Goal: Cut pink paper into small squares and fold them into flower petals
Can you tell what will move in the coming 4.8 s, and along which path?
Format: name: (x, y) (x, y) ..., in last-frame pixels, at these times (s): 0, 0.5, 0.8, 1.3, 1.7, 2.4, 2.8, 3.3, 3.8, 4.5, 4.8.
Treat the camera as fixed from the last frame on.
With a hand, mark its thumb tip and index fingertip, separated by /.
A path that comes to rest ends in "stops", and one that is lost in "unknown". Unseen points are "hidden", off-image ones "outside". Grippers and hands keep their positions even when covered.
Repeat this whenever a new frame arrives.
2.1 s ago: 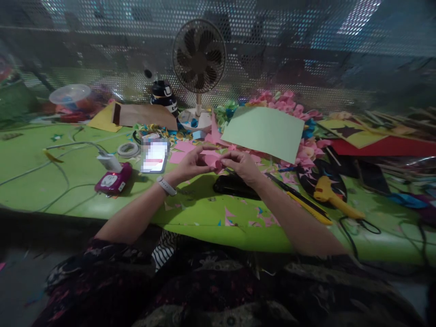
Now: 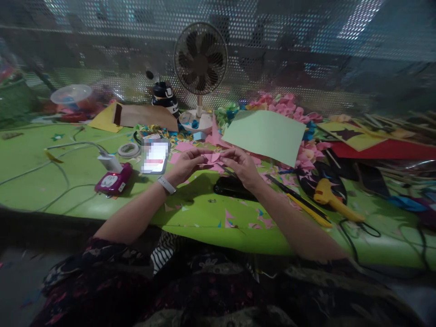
left hand: (209, 158)/(211, 153) (210, 160)/(212, 155) (213, 162)/(214, 156) (215, 165)/(218, 161) (215, 164)/(221, 157) (215, 164)/(221, 155) (215, 163)/(219, 155) (215, 165)/(221, 158) (216, 162)/(218, 159) (219, 171)/(223, 166) (209, 153)/(213, 146)
right hand: (219, 160)/(221, 158) (218, 162)/(222, 159) (219, 164)/(222, 160) (222, 164)/(217, 164) (223, 162)/(219, 162) (223, 160)/(218, 161) (221, 162)/(216, 158) (220, 165)/(214, 159) (217, 165)/(212, 163) (221, 164)/(220, 167) (224, 160)/(221, 159)

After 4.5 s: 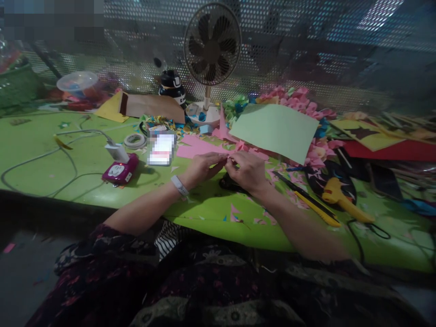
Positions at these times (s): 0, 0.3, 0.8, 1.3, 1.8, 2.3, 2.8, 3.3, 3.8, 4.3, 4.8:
folded pink paper flower: (228, 158) (227, 152) (224, 152) (222, 156) (222, 154) (220, 145) (222, 148) (222, 148) (223, 151) (223, 155) (222, 158)
left hand: (227, 165)/(231, 161) (218, 146)/(222, 139) (219, 146)/(220, 148) (220, 157)/(224, 151) (220, 155)/(224, 153) (221, 149)/(217, 149) (220, 151)/(219, 150) (221, 151)/(219, 150) (219, 154)/(220, 150) (220, 157)/(224, 152) (215, 157)/(222, 158)
right hand: (229, 158)/(227, 161) (232, 154)/(228, 154) (232, 155)/(226, 153) (228, 159)/(225, 158) (231, 154)/(225, 155) (233, 148)/(230, 148) (235, 149)/(233, 148) (236, 149)/(233, 148) (235, 150)/(232, 150) (229, 156)/(228, 152) (229, 159)/(221, 155)

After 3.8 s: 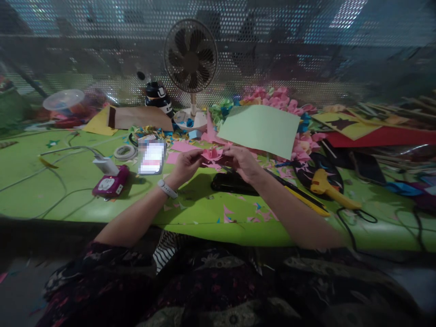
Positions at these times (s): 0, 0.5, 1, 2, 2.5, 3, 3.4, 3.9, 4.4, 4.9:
folded pink paper flower: (212, 154) (212, 158) (211, 161) (214, 161) (213, 158) (211, 159) (212, 158) (211, 159) (205, 173) (206, 176)
left hand: (207, 158)/(208, 154) (208, 161)/(212, 156) (204, 161)/(211, 161) (205, 164)/(210, 167) (208, 161)/(209, 164) (209, 164)/(207, 165) (208, 164)/(209, 165) (202, 162)/(204, 166) (200, 176)/(195, 179) (199, 163)/(197, 156)
right hand: (222, 152)/(219, 152) (217, 158)/(216, 155) (217, 162)/(210, 158) (217, 163)/(215, 165) (215, 161)/(213, 164) (216, 163)/(211, 165) (214, 163)/(208, 150) (218, 162)/(213, 145) (221, 161)/(220, 158) (224, 168)/(224, 166)

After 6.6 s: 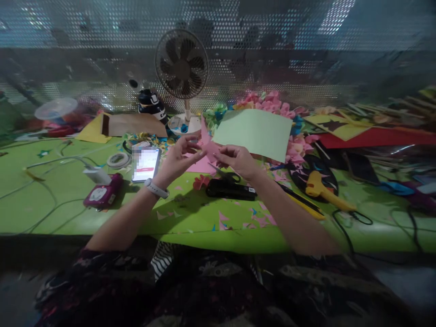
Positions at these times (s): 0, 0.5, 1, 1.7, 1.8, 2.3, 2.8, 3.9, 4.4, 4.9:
small pink paper square: (210, 150) (195, 147) (196, 146) (191, 146) (191, 145) (192, 147) (191, 148) (192, 149) (192, 151) (199, 158)
black-handled scissors: (223, 174) (225, 173) (227, 162) (216, 161) (216, 161) (216, 161) (214, 161) (212, 161) (212, 162) (213, 167)
left hand: (206, 154)/(203, 148) (200, 148)/(194, 151) (202, 152)/(194, 153) (200, 147)/(198, 150) (200, 148)/(199, 151) (202, 149)/(200, 152) (202, 150)/(199, 153) (196, 147)/(196, 153) (198, 147)/(197, 152) (200, 151)/(201, 153)
right hand: (211, 157)/(213, 160) (234, 181)/(238, 179) (231, 170)/(235, 168) (212, 171)/(218, 167) (212, 171)/(219, 168) (211, 171)/(219, 168) (211, 168)/(221, 168) (210, 169)/(220, 170) (211, 169)/(223, 171) (213, 174)/(224, 175)

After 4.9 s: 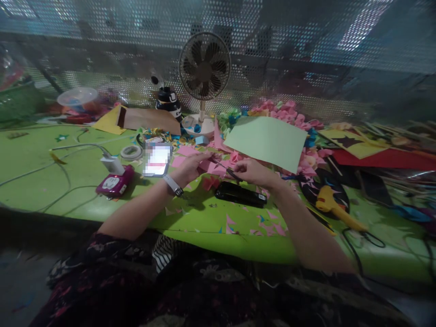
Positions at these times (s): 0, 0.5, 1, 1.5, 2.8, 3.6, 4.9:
small pink paper square: (212, 159) (204, 150) (205, 148) (206, 150) (220, 162) (226, 164) (226, 165)
black-handled scissors: (229, 170) (238, 167) (233, 173) (231, 176) stops
thin stick: hidden hidden hidden hidden (230, 161) (240, 148) (230, 163)
left hand: (213, 152)/(214, 155) (206, 148)/(204, 151) (209, 148)/(205, 148) (212, 150)/(208, 151) (225, 159)/(219, 164) (226, 170)/(225, 160) (223, 169)/(225, 170)
right hand: (225, 176)/(235, 179) (238, 173)/(243, 175) (235, 180)/(241, 182) (288, 181)/(281, 177) (223, 164)/(225, 166) (231, 155)/(238, 165) (228, 163)/(232, 169)

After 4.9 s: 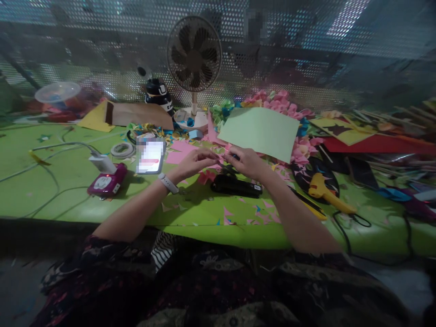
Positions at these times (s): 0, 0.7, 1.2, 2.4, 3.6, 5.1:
small pink paper square: (221, 158) (220, 155) (217, 147) (220, 148) (220, 148) (216, 138)
left hand: (218, 162)/(220, 163) (218, 160)/(219, 160) (216, 148)/(217, 148) (217, 153)/(217, 150) (217, 152)/(217, 151) (214, 146)/(213, 144)
right hand: (222, 156)/(228, 161) (225, 151)/(229, 155) (221, 152)/(222, 159) (220, 153)/(225, 165) (218, 156)/(221, 165) (221, 154)/(215, 153)

